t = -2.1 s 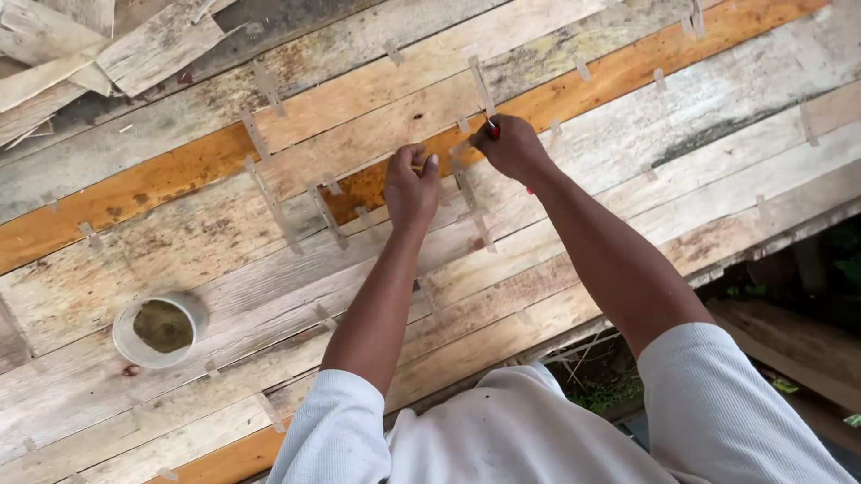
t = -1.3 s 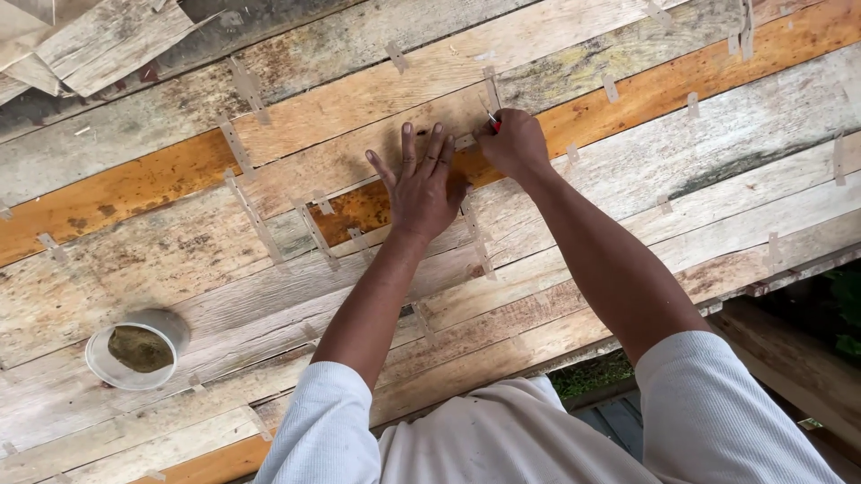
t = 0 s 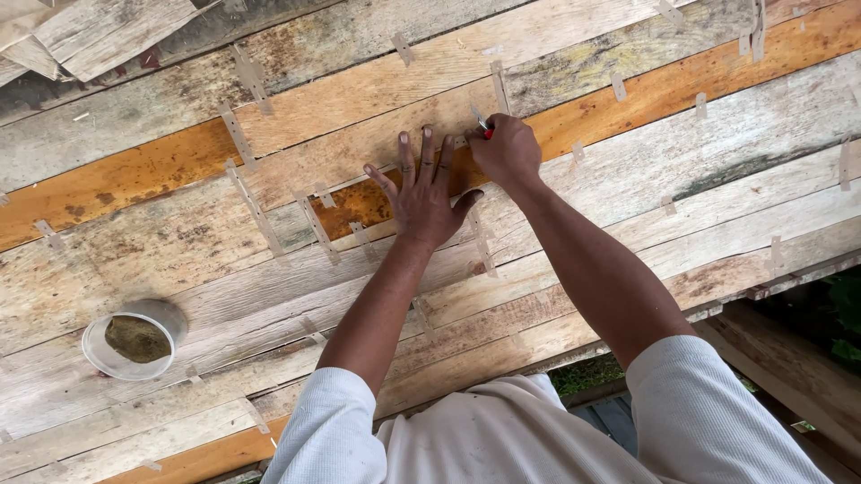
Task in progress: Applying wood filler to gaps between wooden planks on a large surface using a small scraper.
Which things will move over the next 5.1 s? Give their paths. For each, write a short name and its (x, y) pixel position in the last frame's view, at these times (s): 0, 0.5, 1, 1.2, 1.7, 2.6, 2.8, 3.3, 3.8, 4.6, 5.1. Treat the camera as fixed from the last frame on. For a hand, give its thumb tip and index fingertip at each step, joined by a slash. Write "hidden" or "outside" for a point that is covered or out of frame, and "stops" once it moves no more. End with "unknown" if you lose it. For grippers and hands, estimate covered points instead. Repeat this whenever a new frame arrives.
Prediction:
red utility knife: (486, 130) (481, 136) (491, 122) (507, 118) (479, 123) (500, 118) (491, 121) (518, 157) (493, 121) (494, 118) (500, 116)
left hand: (474, 193)/(449, 136) (470, 190)/(446, 137) (460, 182)/(444, 138) (452, 170)/(440, 139) (446, 146)/(422, 91) (435, 147)/(421, 92) (458, 145)/(424, 89) (442, 139)/(424, 93) (451, 145)/(426, 91) (452, 152)/(427, 94) (442, 149)/(428, 95)
right hand: (472, 138)/(479, 136) (471, 138)/(483, 139) (482, 137)/(495, 122) (474, 139)/(503, 116) (472, 145)/(492, 126) (477, 142)/(492, 126) (478, 143)/(494, 122) (491, 136)/(494, 130) (478, 142)/(496, 123) (471, 143)/(500, 121) (482, 144)/(503, 121)

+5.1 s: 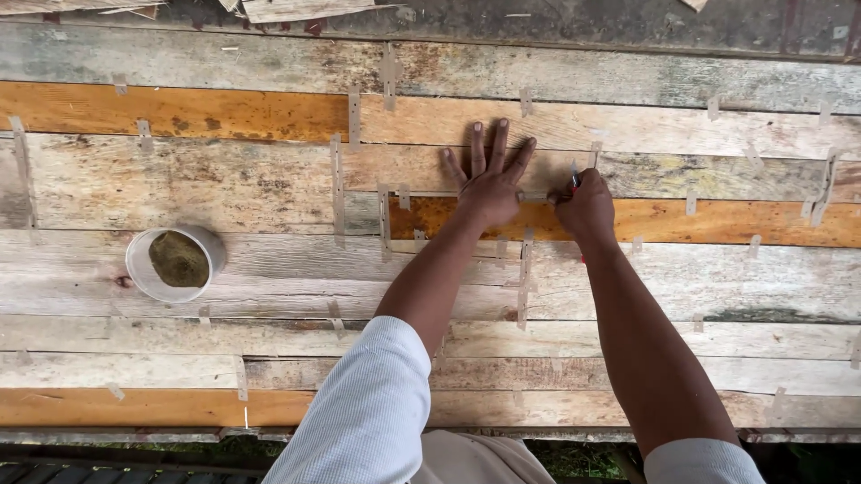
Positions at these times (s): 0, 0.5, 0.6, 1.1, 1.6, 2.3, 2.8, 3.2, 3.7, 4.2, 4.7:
red utility knife: (576, 181) (574, 178) (579, 178) (438, 186) (416, 172) (418, 177) (436, 235) (467, 374) (463, 425) (449, 411) (422, 426)
left hand: (523, 189)/(531, 140) (527, 186)/(532, 137) (519, 186)/(533, 142) (385, 190)/(340, 149) (394, 205)/(345, 155) (377, 198)/(347, 154) (375, 233)/(354, 179) (334, 349)/(315, 304) (312, 378)/(294, 334) (290, 395)/(254, 353) (247, 421)/(212, 377)
right hand: (551, 200)/(576, 187) (539, 197)/(579, 182) (545, 199)/(579, 183) (419, 210)/(439, 188) (411, 198)/(422, 179) (406, 199)/(422, 181) (398, 222)/(421, 207) (439, 355)/(454, 323) (446, 411)/(459, 365) (452, 432)/(476, 384) (403, 429)/(442, 393)

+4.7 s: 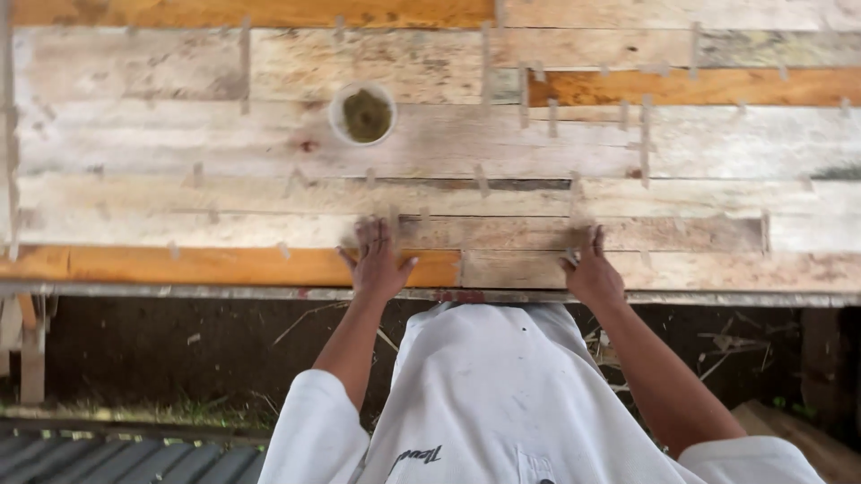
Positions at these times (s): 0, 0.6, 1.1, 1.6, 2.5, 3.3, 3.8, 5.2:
red utility knife: (573, 258) (536, 224) (505, 196) (403, 170) outside outside outside outside
clear plastic tub with brown contents: (363, 114) (363, 114) (363, 114) (362, 111) outside outside outside outside
left hand: (414, 256)/(383, 219) (408, 228)/(380, 197) (378, 192)/(357, 181) (339, 126)/(318, 117) outside outside outside outside
right hand: (557, 258)/(589, 227) (502, 237)/(523, 199) (462, 175)/(474, 166) (372, 122)/(398, 110) outside outside outside outside

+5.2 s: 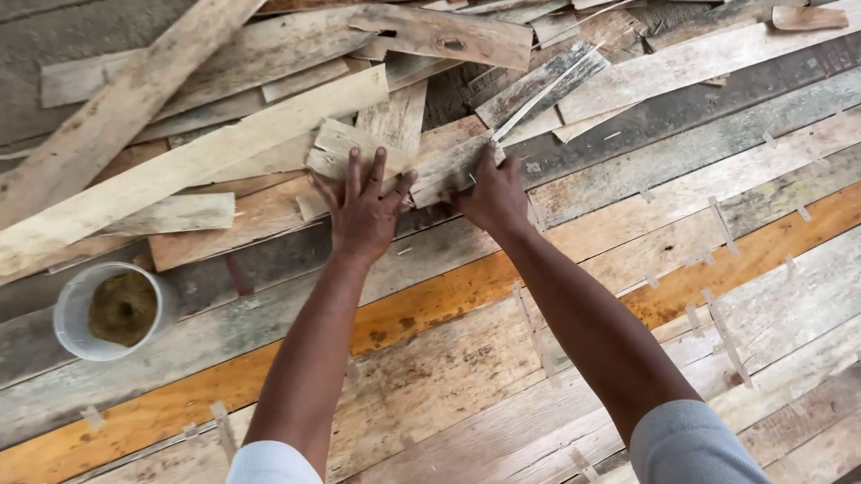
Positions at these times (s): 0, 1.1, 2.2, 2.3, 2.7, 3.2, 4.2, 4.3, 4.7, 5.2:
red utility knife: (475, 181) (577, 155) (490, 226) (481, 233) (447, 245) (551, 299) (781, 419) outside outside outside
long wide cream veneer strip: (188, 164) (233, 183) (224, 180) (224, 180) (224, 180) (224, 180) (224, 180) (224, 180) hidden hidden
short whitish veneer offcut: (451, 168) (469, 155) (459, 155) (459, 155) (459, 155) (459, 155) (459, 155) (459, 155) hidden hidden
left hand: (408, 202)/(414, 173) (457, 205)/(446, 164) (313, 247)/(278, 207) (351, 264)/(340, 233) (363, 235)/(355, 229) (336, 225)/(330, 230) (467, 357)/(453, 329) (513, 416)/(498, 386) outside outside
right hand: (444, 196)/(488, 145) (559, 154)/(579, 116) (421, 211)/(409, 171) (409, 232)/(414, 223) (422, 256)/(408, 245) (544, 160)/(548, 150) (786, 366)/(774, 363) (845, 472)/(832, 468) outside outside

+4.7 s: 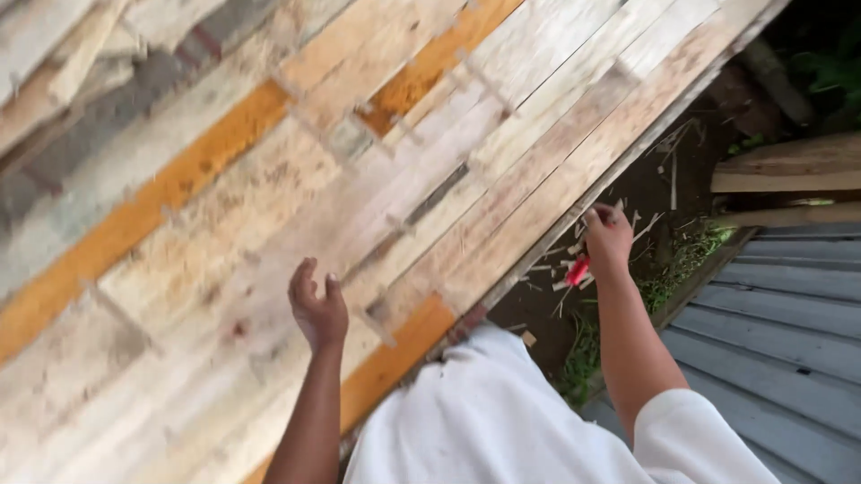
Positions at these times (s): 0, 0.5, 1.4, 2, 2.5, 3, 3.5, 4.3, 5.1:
red utility knife: (584, 261) (496, 321) (454, 394) (447, 389) (455, 408) (462, 397) (405, 262) (401, 261) (419, 309)
large sheet of taped wood veneer strips: (451, 101) (451, 101) (460, 104) (459, 109) (454, 118) (445, 88) (439, 66) (447, 78) (453, 124)
left hand: (329, 278)/(314, 262) (361, 384)/(367, 382) (395, 379)/(413, 365) (405, 378)/(400, 379) (356, 363)/(357, 336) (346, 346)/(349, 319) (316, 368)/(320, 340) (314, 404)/(313, 379) (366, 388)/(367, 363)
right hand: (592, 212)/(595, 208) (463, 296)/(458, 304) (419, 360)/(421, 369) (415, 354)/(421, 362) (419, 374)/(430, 379) (417, 382)/(422, 385) (373, 234)/(364, 231) (398, 276)/(390, 250) (422, 319)/(413, 295)

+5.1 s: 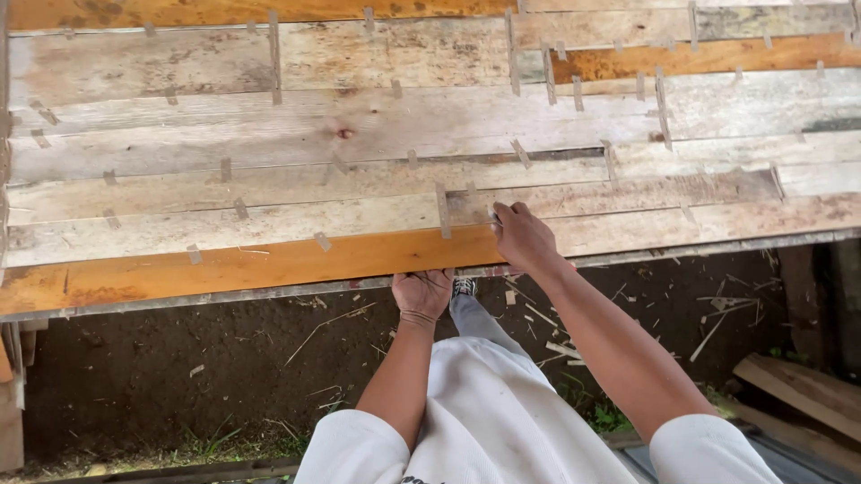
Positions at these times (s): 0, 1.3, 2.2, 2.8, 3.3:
red utility knife: (495, 219) (714, 250) (828, 199) outside outside
left hand: (396, 255)/(414, 235) (629, 182)/(602, 151) (836, 221)/(821, 220) outside outside
right hand: (494, 226)/(496, 208) (691, 243)/(692, 208) outside/(857, 205) outside outside

